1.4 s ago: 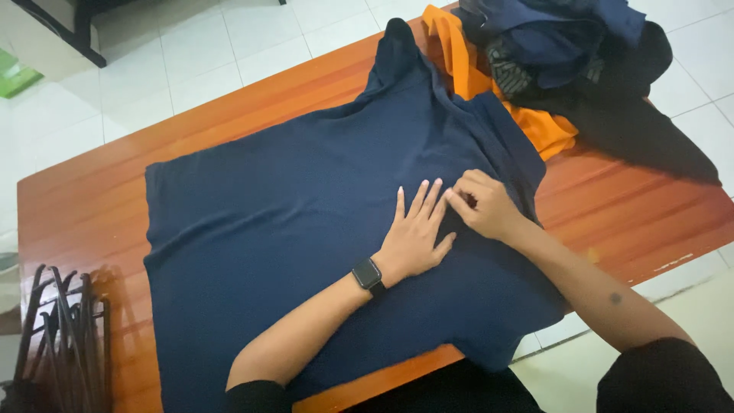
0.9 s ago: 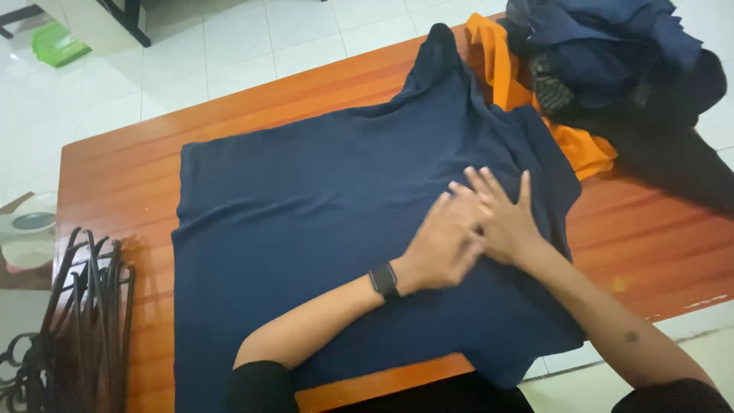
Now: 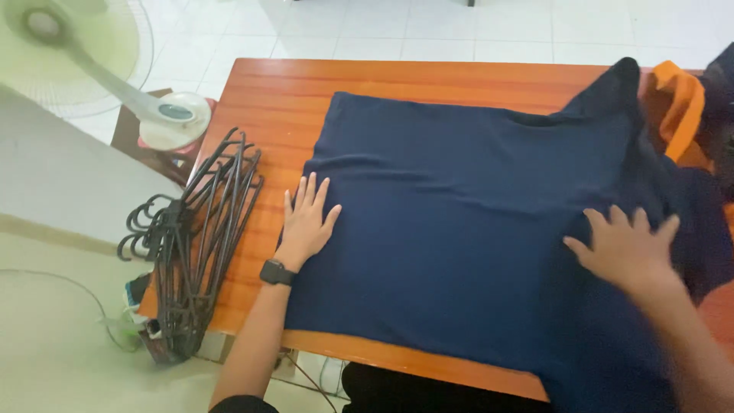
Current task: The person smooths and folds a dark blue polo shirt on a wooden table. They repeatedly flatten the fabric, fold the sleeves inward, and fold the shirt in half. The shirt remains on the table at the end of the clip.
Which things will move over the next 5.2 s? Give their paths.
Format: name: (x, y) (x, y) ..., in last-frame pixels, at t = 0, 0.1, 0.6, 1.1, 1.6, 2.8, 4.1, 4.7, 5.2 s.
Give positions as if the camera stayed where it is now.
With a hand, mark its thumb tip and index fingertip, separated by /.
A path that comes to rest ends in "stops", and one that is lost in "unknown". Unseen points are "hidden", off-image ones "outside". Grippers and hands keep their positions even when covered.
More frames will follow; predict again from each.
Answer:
dark blue polo shirt: (493, 229) (493, 229) (493, 229) (493, 229) (493, 226) (416, 207) (418, 201) stops
left hand: (338, 209)/(324, 181) (335, 207)/(325, 179) (331, 202)/(325, 177) (333, 197)/(329, 169) (404, 226)/(417, 213) (415, 247)/(420, 248) (458, 221)/(449, 219) (453, 223)/(444, 218) (453, 224)/(443, 219)
right hand: (572, 241)/(599, 214) (509, 227)/(525, 194) (362, 246)/(361, 209) (655, 277)/(669, 259) (645, 295)/(664, 277) (520, 197)/(538, 186) (551, 194)/(547, 190) (563, 192)/(566, 203) (559, 200)/(564, 210)

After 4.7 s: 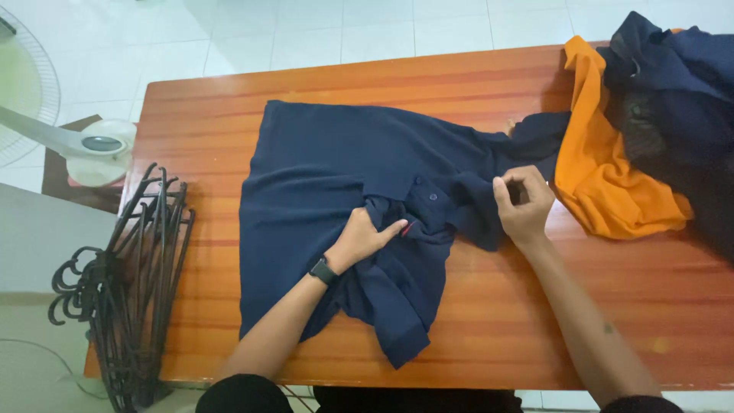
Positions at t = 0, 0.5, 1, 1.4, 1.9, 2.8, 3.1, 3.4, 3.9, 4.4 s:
left hand: (401, 225)/(392, 221) (400, 226)/(391, 221) (402, 225)/(396, 220) (403, 224)/(392, 223) (401, 225)/(393, 222) (401, 242)/(402, 223) stops
right hand: (498, 176)/(503, 186) (493, 186)/(500, 194) (489, 192)/(499, 200) (490, 189)/(499, 201) (464, 207)/(472, 215) (459, 215)/(467, 226) (460, 214)/(469, 224) (462, 206)/(469, 217) (473, 200)/(478, 212) (463, 201)/(472, 212)

